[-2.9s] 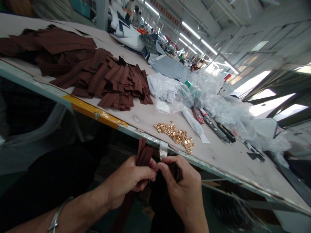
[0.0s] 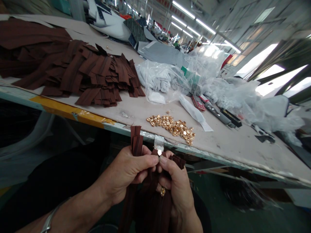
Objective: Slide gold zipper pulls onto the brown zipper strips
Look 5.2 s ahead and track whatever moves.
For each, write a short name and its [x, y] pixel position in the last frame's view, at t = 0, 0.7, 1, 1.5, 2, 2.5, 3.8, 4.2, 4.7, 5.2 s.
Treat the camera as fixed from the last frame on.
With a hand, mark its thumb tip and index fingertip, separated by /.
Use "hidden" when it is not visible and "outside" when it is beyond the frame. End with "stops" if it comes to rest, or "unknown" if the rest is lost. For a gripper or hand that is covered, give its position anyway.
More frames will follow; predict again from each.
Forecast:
bunch of brown zippers with gold pulls: [160, 204] [169, 197] [169, 188] [168, 190] [165, 179] [163, 210] [160, 212] [168, 203] [161, 216] [162, 209]
few brown zipper strips: [135, 159] [136, 153] [137, 153] [140, 161] [128, 158] [129, 165] [144, 173] [134, 160] [131, 164] [135, 157]
left hand: [161, 158]/[152, 163] [155, 147]/[151, 165] [156, 144]/[150, 161] [165, 165]/[155, 170] [151, 159]/[146, 162] [133, 139]/[151, 164] [153, 167]/[152, 182] [152, 159]/[149, 171] [154, 159]/[148, 168] [158, 157]/[147, 164]
right hand: [161, 158]/[164, 169] [162, 148]/[165, 159] [166, 132]/[166, 141] [160, 134]/[164, 140] [149, 125]/[154, 131] [161, 156]/[164, 152] [156, 171]/[156, 173] [159, 180]/[151, 181] [165, 165]/[161, 175] [162, 161]/[165, 170]

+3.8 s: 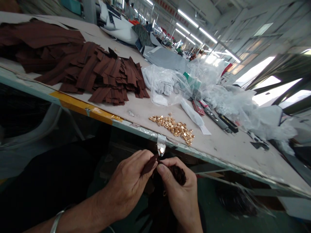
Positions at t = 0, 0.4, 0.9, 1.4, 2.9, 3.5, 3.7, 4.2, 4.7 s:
bunch of brown zippers with gold pulls: [161, 201] [169, 194] [162, 205] [162, 199] [162, 198] [162, 196] stops
few brown zipper strips: [147, 167] [139, 155] [136, 158] [139, 152] [139, 149] [142, 145] [141, 146] [141, 146] [143, 145]
left hand: [156, 162]/[154, 176] [155, 155]/[152, 165] [157, 155]/[151, 163] [161, 154]/[150, 159] [160, 155]/[149, 156] [162, 152]/[153, 155] [161, 152]/[151, 155] [162, 152]/[153, 155] [163, 150]/[156, 156]
right hand: [159, 165]/[158, 168] [160, 174]/[154, 173] [166, 160]/[162, 169] [164, 157]/[166, 166] [163, 156]/[164, 164] [163, 156]/[163, 163] [163, 156]/[163, 165] [163, 156]/[162, 165] [164, 151]/[163, 163]

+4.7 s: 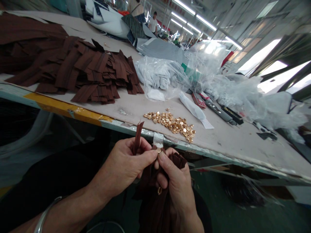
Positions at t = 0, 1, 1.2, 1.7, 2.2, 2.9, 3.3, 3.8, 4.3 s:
bunch of brown zippers with gold pulls: [159, 202] [167, 189] [166, 183] [175, 186] [171, 180] [174, 195] [176, 181] [174, 195] [155, 203]
few brown zipper strips: [137, 146] [137, 145] [139, 144] [136, 155] [134, 153] [119, 146] [105, 147] [104, 157] [132, 165]
gold zipper pull: hidden hidden hidden hidden hidden hidden hidden [176, 141] [158, 153]
left hand: [160, 150]/[152, 158] [154, 142]/[151, 156] [160, 143]/[154, 153] [160, 158]/[154, 165] [155, 154]/[151, 160] [143, 140]/[140, 146] [130, 137]/[127, 139] [129, 143]/[127, 145] [154, 163]/[159, 161]
right hand: [161, 151]/[161, 164] [165, 129]/[166, 139] [166, 120]/[168, 130] [174, 136]/[176, 137] [168, 127]/[170, 136] [174, 146]/[175, 149] [169, 127]/[173, 133] [178, 142]/[175, 147] [162, 162]/[157, 160]

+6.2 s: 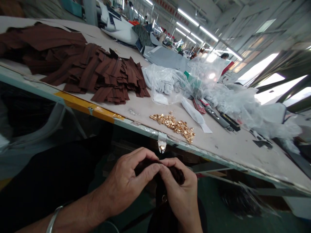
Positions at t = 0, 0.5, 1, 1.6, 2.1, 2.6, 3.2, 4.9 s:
bunch of brown zippers with gold pulls: [162, 197] [162, 200] [166, 199] [164, 192] [167, 192] [173, 185] [171, 178] [141, 208]
few brown zipper strips: [143, 168] [145, 180] [152, 172] [153, 168] [156, 169] [155, 169] [158, 171] hidden
left hand: [158, 167]/[158, 166] [161, 161]/[153, 168] [161, 153]/[154, 162] [164, 151]/[156, 157] [165, 148]/[158, 155] [165, 154]/[158, 161] [167, 143]/[163, 152] outside/[139, 231]
right hand: [161, 165]/[159, 166] [160, 167]/[161, 167] [171, 155]/[171, 165] [166, 152]/[168, 161] [166, 149]/[168, 157] [165, 143]/[168, 153] [173, 124]/[175, 133] [132, 214]/[130, 202]

